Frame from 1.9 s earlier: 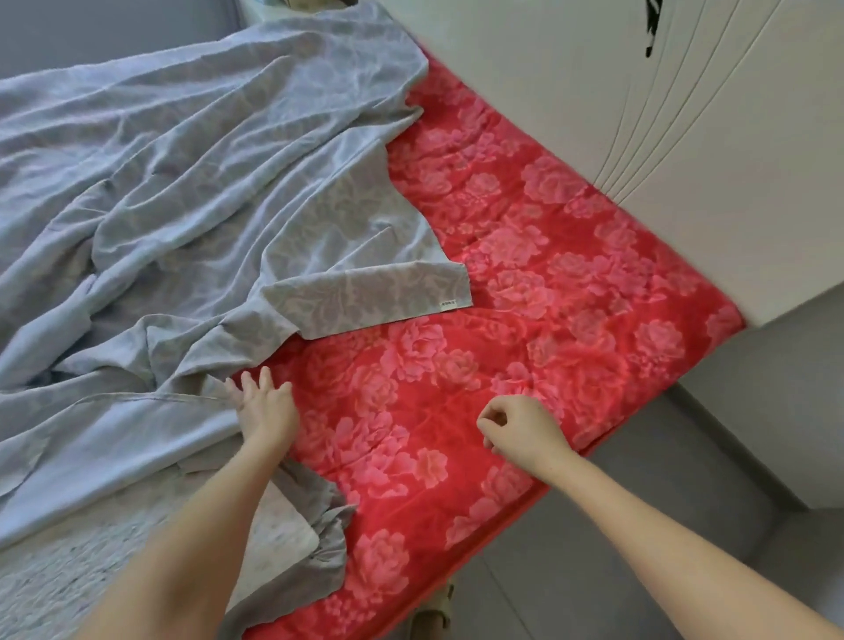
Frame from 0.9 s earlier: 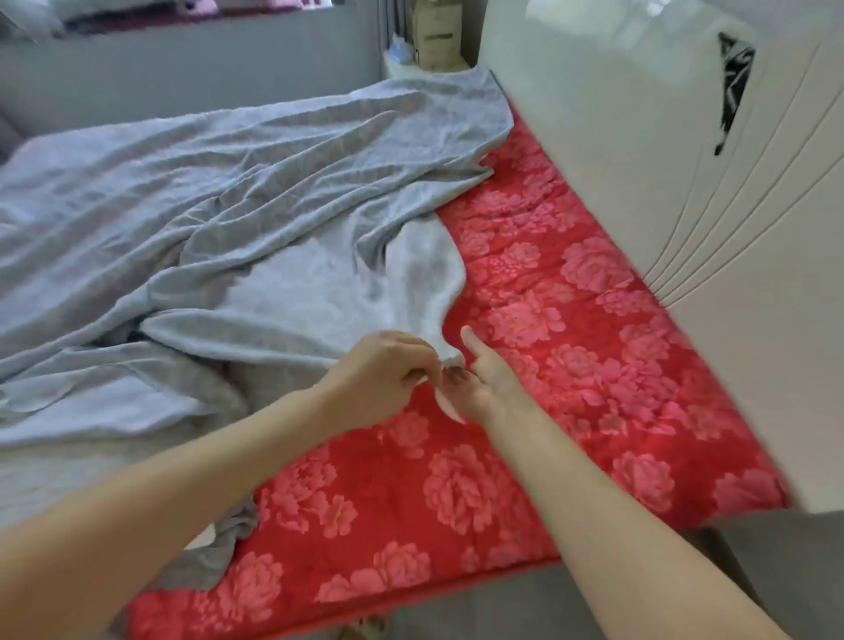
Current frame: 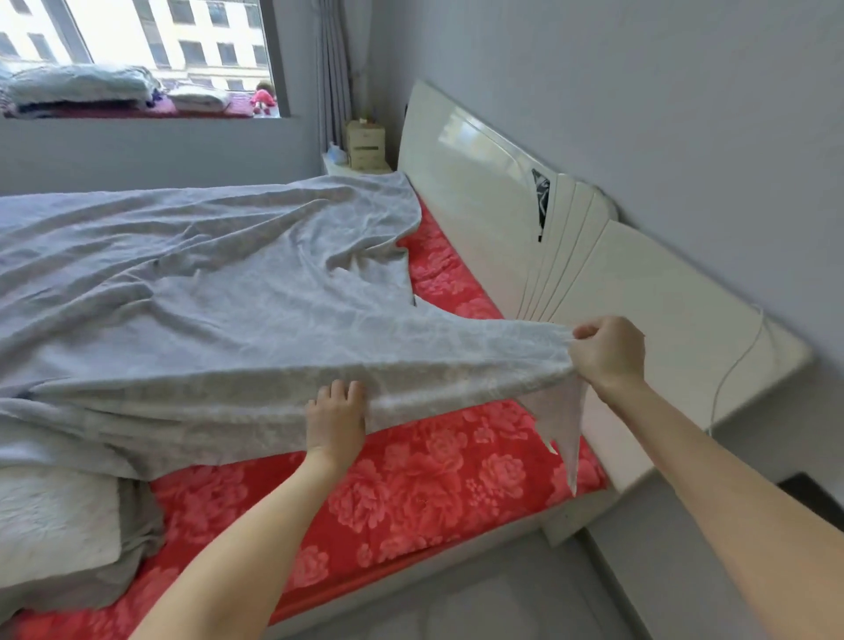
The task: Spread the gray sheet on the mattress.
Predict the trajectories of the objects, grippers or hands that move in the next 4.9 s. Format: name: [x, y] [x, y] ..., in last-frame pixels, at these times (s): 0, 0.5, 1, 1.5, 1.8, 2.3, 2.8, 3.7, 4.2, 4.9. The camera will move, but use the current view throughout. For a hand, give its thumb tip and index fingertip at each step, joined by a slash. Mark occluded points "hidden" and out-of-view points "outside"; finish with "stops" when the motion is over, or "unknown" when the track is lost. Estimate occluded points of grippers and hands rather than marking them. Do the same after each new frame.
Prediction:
gray patterned sheet: [211, 290] [194, 291] [213, 296] [251, 342] [257, 344] [300, 328] [372, 349] [365, 396] [365, 396] [399, 402]
left hand: [349, 443]/[351, 409] [343, 399]/[346, 429] [302, 394]/[291, 404] [308, 542]/[310, 557] [318, 610]/[300, 619] [442, 445]/[438, 449] [512, 375]/[515, 374] [513, 405]/[510, 405] [521, 391]/[528, 387] [547, 373]/[555, 374]
right hand: [585, 345]/[574, 334] [649, 283]/[632, 276] [671, 305]/[654, 294] [688, 431]/[665, 436] [675, 474]/[656, 471] [649, 503]/[643, 515] [569, 437]/[583, 434] [541, 453]/[551, 446] [550, 432]/[546, 415] [602, 451]/[607, 444]

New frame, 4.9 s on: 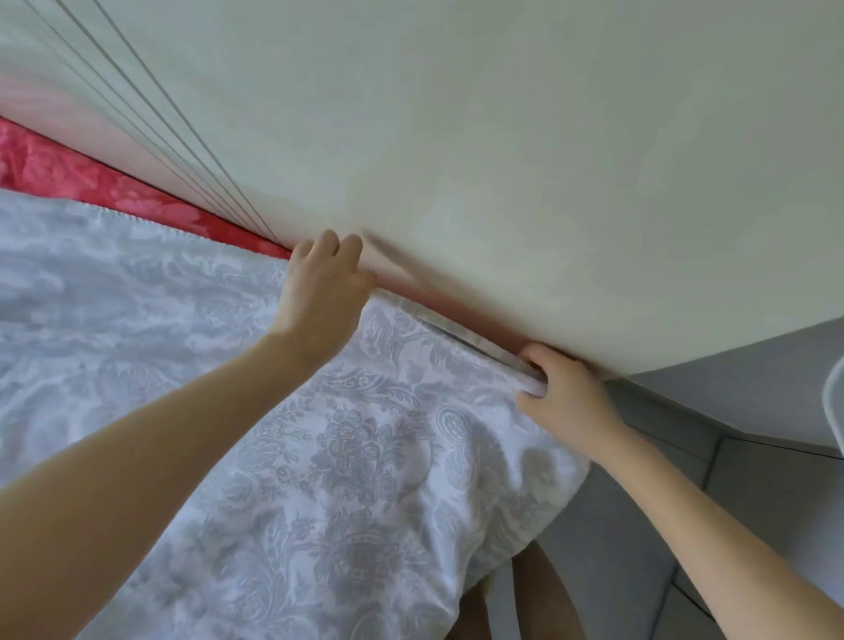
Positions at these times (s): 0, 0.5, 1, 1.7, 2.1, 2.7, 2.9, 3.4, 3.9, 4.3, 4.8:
gray patterned sheet: [211, 449] [275, 439] [327, 392] outside outside outside outside outside outside outside outside
left hand: [329, 307]/[341, 305] [368, 301]/[358, 266] [501, 343]/[484, 363] [385, 629]/[374, 579] unknown
right hand: [518, 389]/[519, 378] [600, 420]/[624, 400] [603, 494]/[594, 475] outside unknown

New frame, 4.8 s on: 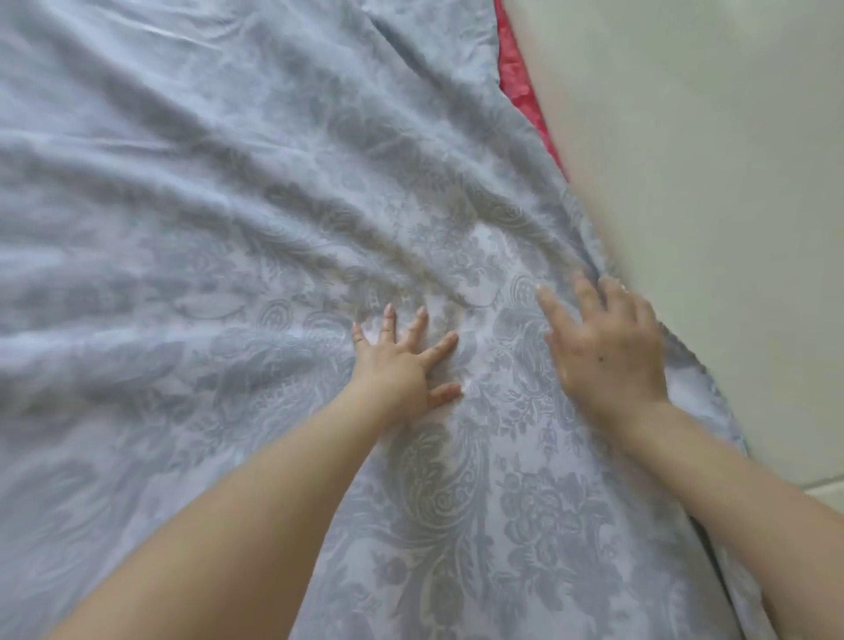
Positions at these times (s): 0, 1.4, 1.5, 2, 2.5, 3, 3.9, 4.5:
gray patterned sheet: [264, 264] outside outside outside outside outside outside outside

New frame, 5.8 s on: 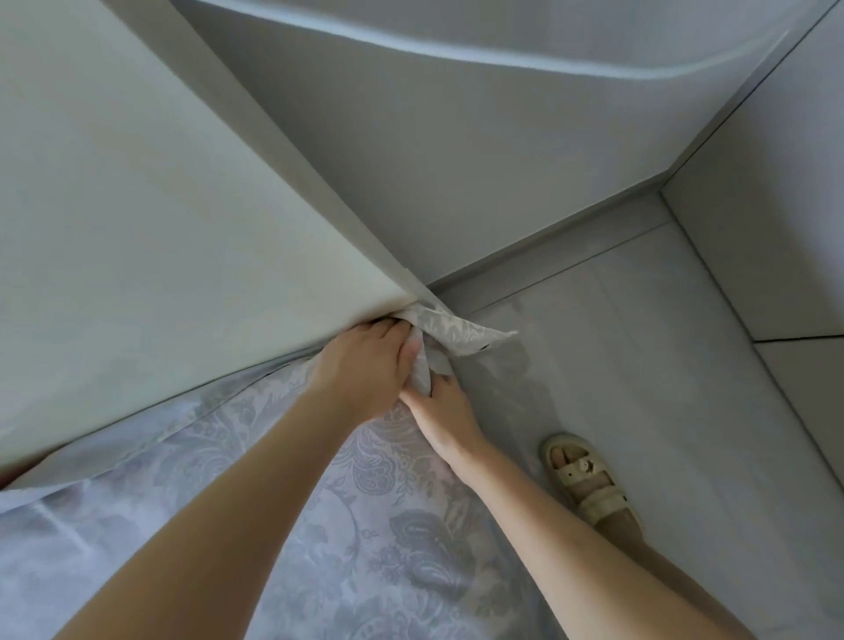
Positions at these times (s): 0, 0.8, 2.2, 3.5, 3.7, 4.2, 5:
gray patterned sheet: [330, 528] [338, 527] [302, 557] [332, 578] [358, 588] outside hidden
left hand: [423, 336]/[409, 327] [431, 367]/[422, 377] [435, 350]/[396, 330] [475, 436]/[448, 424] [462, 426]/[432, 419] [494, 459]/[477, 443] unknown
right hand: [377, 368]/[387, 381] [388, 414]/[379, 403] [465, 413]/[418, 436] [493, 449]/[429, 493] [508, 468]/[447, 506] [526, 462]/[492, 486] outside

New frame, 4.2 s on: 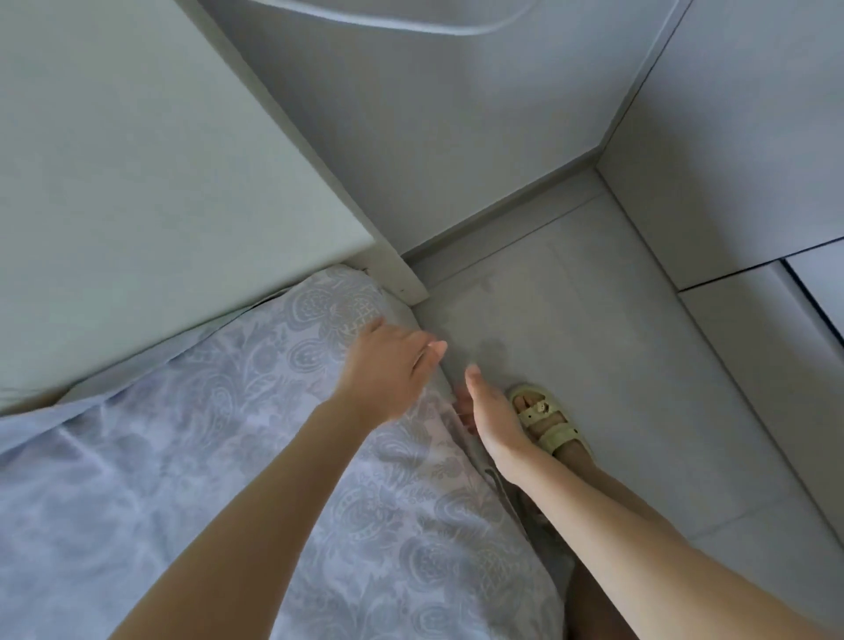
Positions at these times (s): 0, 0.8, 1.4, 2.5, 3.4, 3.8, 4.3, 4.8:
gray patterned sheet: [198, 488] outside outside [73, 556] [75, 579] [143, 613] outside outside
left hand: [439, 340]/[432, 348] outside outside [199, 338]/[210, 364] [158, 430]/[148, 440] [197, 375]/[165, 374] outside outside
right hand: [469, 358]/[447, 386] [147, 629]/outside [231, 384]/[218, 363] [195, 355]/[254, 357] [236, 330]/[266, 323] [265, 369]/[248, 348] [286, 486]/[276, 495] outside

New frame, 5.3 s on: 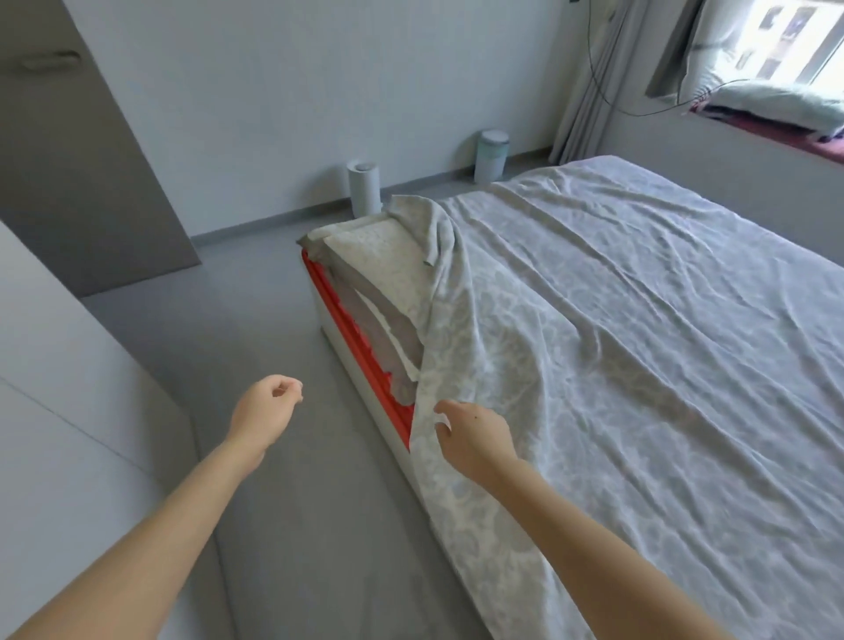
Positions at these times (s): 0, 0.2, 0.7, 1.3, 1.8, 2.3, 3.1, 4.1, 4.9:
gray patterned sheet: [633, 337] [633, 337] [633, 337] [633, 337] [633, 337] [633, 337] [633, 337] [633, 337] [552, 300]
cream pillow with gray ruffle: [393, 271] [393, 271] [393, 271] [394, 259] [397, 202] [365, 122] [454, 81] [639, 451] [639, 451]
left hand: [293, 387]/[304, 389] [304, 325]/[311, 329] [324, 224]/[324, 233] [356, 237]/[342, 243] [374, 155]/[362, 163] outside outside [572, 133]/[565, 144] [424, 238]/[409, 242]
right hand: [442, 413]/[437, 407] [434, 359]/[431, 347] [404, 261]/[415, 263] [370, 255]/[393, 251] [360, 206]/[395, 188] [363, 65]/[372, 69] outside [556, 219]/[555, 226] [384, 279]/[419, 285]

